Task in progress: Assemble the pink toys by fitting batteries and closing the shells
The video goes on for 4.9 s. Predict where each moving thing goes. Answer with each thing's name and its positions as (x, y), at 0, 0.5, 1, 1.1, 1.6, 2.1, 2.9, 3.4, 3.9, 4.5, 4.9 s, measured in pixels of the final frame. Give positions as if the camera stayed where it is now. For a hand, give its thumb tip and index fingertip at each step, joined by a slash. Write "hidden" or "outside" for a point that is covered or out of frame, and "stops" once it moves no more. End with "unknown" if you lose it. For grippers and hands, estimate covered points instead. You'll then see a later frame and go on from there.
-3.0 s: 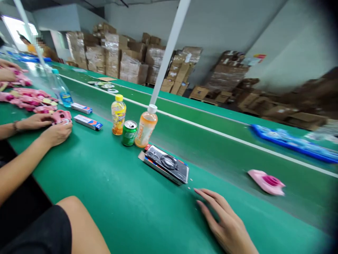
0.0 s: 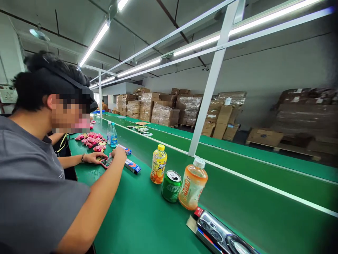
pink toy camera: (107, 162) (107, 162) (107, 162) (107, 162) outside outside stops
small flat battery: hidden (154, 238) (154, 238) (154, 238) outside outside outside outside outside outside outside
yellow adhesive backing paper: hidden (154, 235) (154, 235) (154, 235) outside outside outside hidden hidden hidden hidden

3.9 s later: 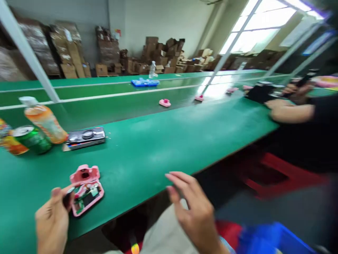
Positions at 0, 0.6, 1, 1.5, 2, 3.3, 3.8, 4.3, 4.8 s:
pink toy camera: (86, 189) (86, 189) (86, 189) (83, 184) (85, 185) (74, 194) (57, 186) (67, 182) (58, 170)
small flat battery: (68, 200) (76, 193) (77, 191) (86, 196) (89, 191) (79, 199) hidden hidden hidden
left hand: (63, 186)/(72, 190) (69, 186)/(76, 185) (77, 194)/(77, 191) (77, 195)/(81, 193) (87, 209)/(86, 195) (76, 208)/(64, 194) (36, 189)/(54, 166) (49, 177)/(63, 160) (43, 177)/(57, 160)
right hand: (174, 193)/(169, 180) (76, 202)/(74, 207) (78, 192)/(74, 192) (91, 198)/(86, 201) (90, 203)/(83, 198) (67, 188)/(83, 175) (62, 176)/(50, 181) (71, 169)/(72, 179) (65, 176)/(68, 168)

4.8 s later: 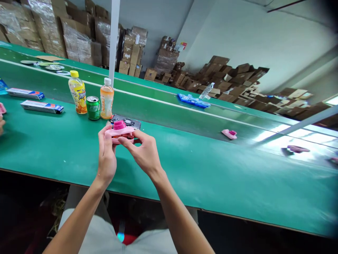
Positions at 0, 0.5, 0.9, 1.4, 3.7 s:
pink toy camera: (120, 131) (123, 131) (125, 133) (126, 134) (169, 124)
left hand: (107, 131)/(112, 126) (114, 129)/(115, 127) (118, 130)/(117, 126) (119, 129)/(117, 128) unknown
right hand: (118, 138)/(118, 134) (125, 143)/(125, 134) (128, 143)/(127, 136) (127, 145)/(137, 136) (174, 124)/(176, 124)

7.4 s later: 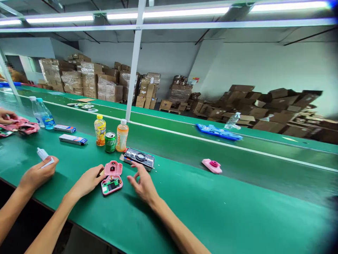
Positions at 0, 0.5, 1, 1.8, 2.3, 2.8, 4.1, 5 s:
pink toy camera: (112, 179) (124, 191) (126, 211) (126, 211) (126, 211) (126, 211) (131, 206) (131, 210)
small flat battery: (98, 174) (107, 178) (116, 192) (112, 187) (111, 193) (121, 202) (125, 211) (128, 215)
yellow adhesive backing paper: (98, 173) (107, 177) (116, 191) (112, 192) outside hidden hidden hidden
left hand: (76, 158)/(79, 164) (111, 177)/(110, 174) (120, 191)/(121, 189) (112, 184)/(117, 188) (112, 188)/(116, 183) (120, 199)/(125, 189) (118, 207)/(124, 206) (121, 224)/(126, 212)
right hand: (129, 175)/(130, 164) (130, 199)/(130, 204) (122, 189)/(119, 191) (116, 189)/(113, 191) outside unknown

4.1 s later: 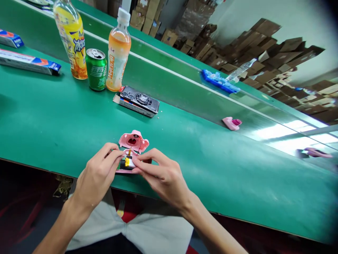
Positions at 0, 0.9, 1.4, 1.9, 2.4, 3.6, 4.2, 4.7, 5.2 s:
pink toy camera: (131, 152) (131, 153) (133, 154) (135, 158) (160, 161) (198, 136) (221, 148) (270, 183) (204, 99)
left hand: (119, 157)/(125, 155) (123, 171)/(128, 161) (123, 172)/(128, 166) (126, 172)/(122, 166) (107, 135)/(126, 119) (139, 110)/(141, 103) (149, 115)/(150, 108) (153, 133)/(151, 122) (82, 100)/(77, 99)
right hand: (135, 166)/(130, 164) (135, 173)/(126, 168) (141, 161)/(143, 159) (116, 140)/(135, 143) (158, 152)/(144, 154) (143, 128)/(146, 126) (154, 138)/(159, 135) (166, 155)/(167, 147) (191, 98)/(194, 100)

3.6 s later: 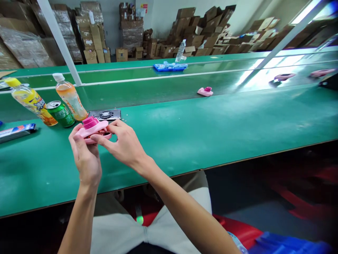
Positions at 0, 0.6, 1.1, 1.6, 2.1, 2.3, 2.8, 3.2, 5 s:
pink toy camera: (93, 131) (109, 130) (119, 133) (145, 95) (143, 92) stops
pink toy camera: hidden hidden (77, 141) (77, 141) (77, 141) (116, 157) stops
small flat battery: hidden hidden (57, 151) (57, 151) (57, 151) (57, 151) (85, 160) (83, 158) (69, 159)
left hand: (73, 131)/(83, 125) (92, 128)/(95, 124) (102, 137)/(103, 131) (59, 140)/(57, 141) (94, 148)/(99, 147) (94, 160)/(95, 152) (93, 161)/(93, 155) (93, 159)/(96, 155) (88, 167)/(91, 158)
right hand: (90, 138)/(99, 135) (107, 140)/(110, 137) (114, 146)/(118, 141) (141, 97)/(145, 97) (121, 139)/(120, 133) (121, 147)/(122, 146) (96, 160)/(97, 161) (98, 155)/(98, 159) (218, 164)/(220, 145)

